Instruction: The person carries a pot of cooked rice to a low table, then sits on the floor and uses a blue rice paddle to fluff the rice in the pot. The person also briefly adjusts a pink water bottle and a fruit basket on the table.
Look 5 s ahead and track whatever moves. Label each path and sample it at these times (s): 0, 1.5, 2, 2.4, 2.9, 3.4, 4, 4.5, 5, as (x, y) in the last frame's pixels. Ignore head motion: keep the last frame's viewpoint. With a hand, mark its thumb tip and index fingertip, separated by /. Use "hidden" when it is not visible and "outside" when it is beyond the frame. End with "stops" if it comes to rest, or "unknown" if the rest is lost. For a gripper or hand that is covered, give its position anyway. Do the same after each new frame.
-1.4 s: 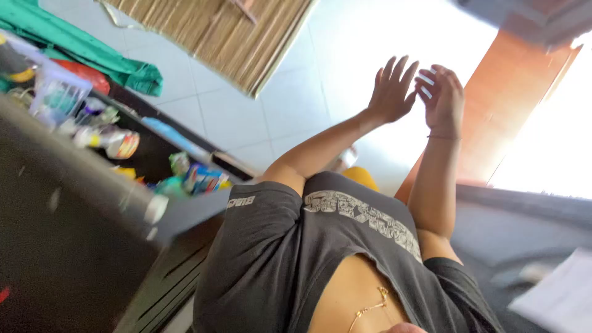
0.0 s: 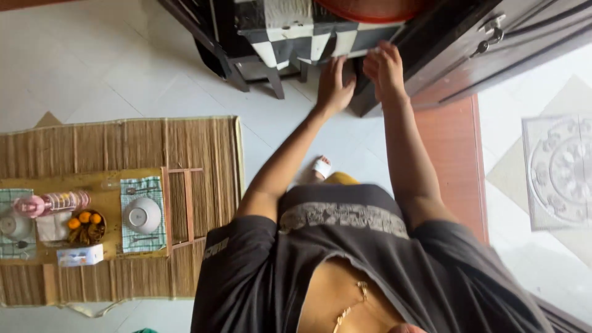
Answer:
left hand: (355, 77)/(346, 55) outside outside outside outside outside outside unknown
right hand: (376, 49)/(378, 40) outside outside outside unknown

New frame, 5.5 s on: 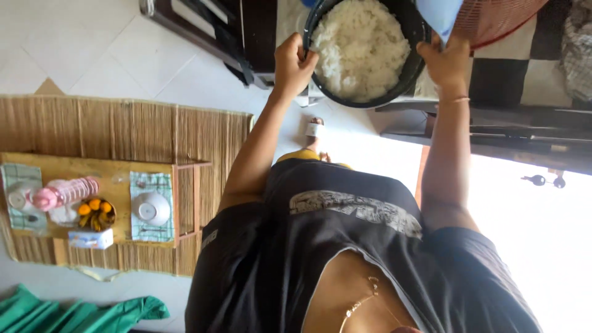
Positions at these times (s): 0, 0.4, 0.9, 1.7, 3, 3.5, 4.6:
black pot of cooked rice: (364, 49) (352, 60) (352, 56) stops
blue rice paddle: (438, 17) (407, 34) (375, 46) (408, 51) hidden (350, 30) (360, 43)
left hand: (312, 48)/(301, 55) (304, 56)/(295, 62) (311, 21)/(306, 10) (319, 16)/(323, 4) (316, 15)/(318, 3) stops
right hand: (421, 43)/(430, 34) (403, 52)/(415, 52) (393, 68)/(399, 62) (378, 36)/(379, 34) unknown

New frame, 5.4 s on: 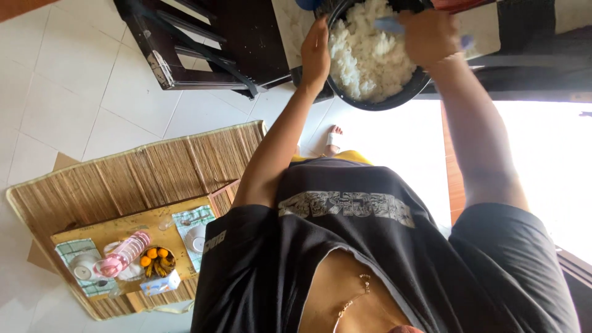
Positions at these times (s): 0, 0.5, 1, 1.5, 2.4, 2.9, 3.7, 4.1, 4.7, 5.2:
blue rice paddle: (407, 30) (410, 33) (371, 64) (413, 47) (428, 33) (379, 66) (411, 48) (374, 64) (419, 30) hidden
left hand: (324, 28)/(330, 19) (325, 42)/(327, 27) stops
right hand: (413, 33)/(407, 25) (405, 38)/(396, 26) (376, 76)/(346, 67) (409, 58)/(386, 44) (430, 37)/(426, 30) (390, 69)/(389, 61) (407, 53)/(407, 44) (385, 71)/(377, 59) (415, 57)/(415, 48) (372, 74)/(379, 57)

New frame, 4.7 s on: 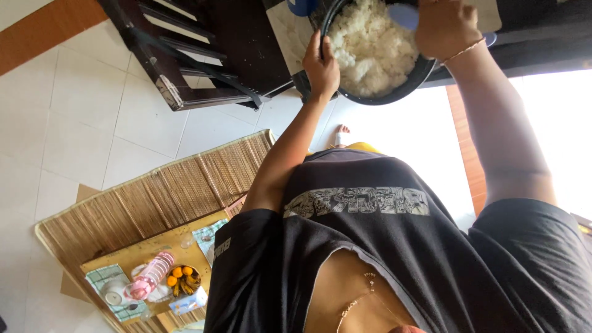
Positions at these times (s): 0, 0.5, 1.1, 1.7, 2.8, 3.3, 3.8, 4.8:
blue rice paddle: (416, 20) hidden hidden (426, 40) (389, 8) (390, 32) (381, 3) outside
left hand: (327, 39)/(324, 29) (327, 42)/(327, 31) (326, 41)/(324, 29) (326, 42)/(323, 30) (328, 55)/(314, 44) (326, 43)/(321, 33) (327, 43)/(320, 35) (327, 24)/(322, 13)
right hand: (416, 47)/(414, 39) (374, 71)/(379, 53) (401, 54)/(403, 49) (400, 30)/(402, 27) (401, 12)/outside (414, 43)/(398, 30) (387, 10)/outside (401, 2)/outside

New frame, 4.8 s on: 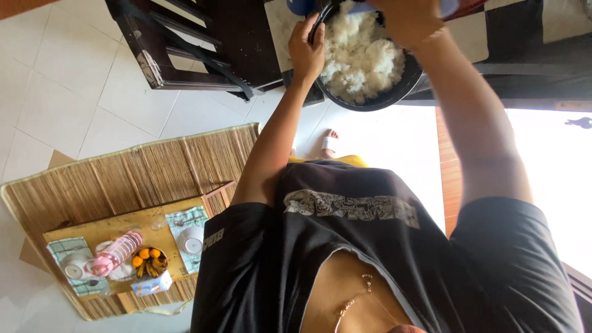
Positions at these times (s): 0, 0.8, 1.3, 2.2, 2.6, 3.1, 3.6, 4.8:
blue rice paddle: (379, 7) (387, 7) (400, 40) (389, 25) (349, 26) (340, 29) (380, 32) (378, 25)
left hand: (322, 25)/(319, 14) (321, 26)/(319, 16) (324, 23)/(321, 12) (325, 21)/(322, 8) (317, 19)/(315, 10) (313, 43)/(312, 32) (321, 31)/(319, 24) (325, 26)/(325, 21)
right hand: (395, 16)/(371, 5) (390, 15)/(375, 2) (404, 42)/(388, 31) (391, 25)/(388, 24) (382, 33)/(349, 21) (360, 26)/(337, 24) (400, 45)/(375, 27) (409, 26)/(382, 16)

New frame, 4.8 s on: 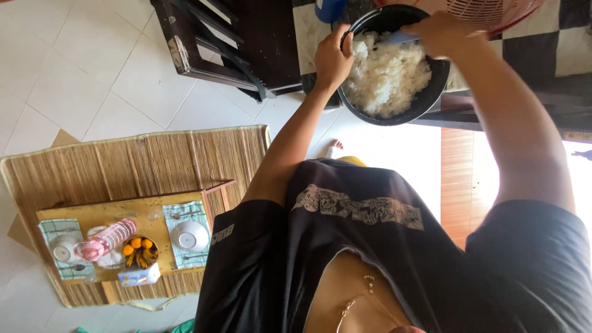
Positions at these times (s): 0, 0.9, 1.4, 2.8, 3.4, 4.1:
blue rice paddle: (400, 38) (393, 37) (405, 46) (382, 42) (359, 41) (379, 82)
right hand: (430, 41)/(404, 29) (417, 49)/(396, 31) (432, 53)/(404, 36) (395, 45)/(375, 42) (381, 45)/(372, 35) (389, 85)/(375, 76)

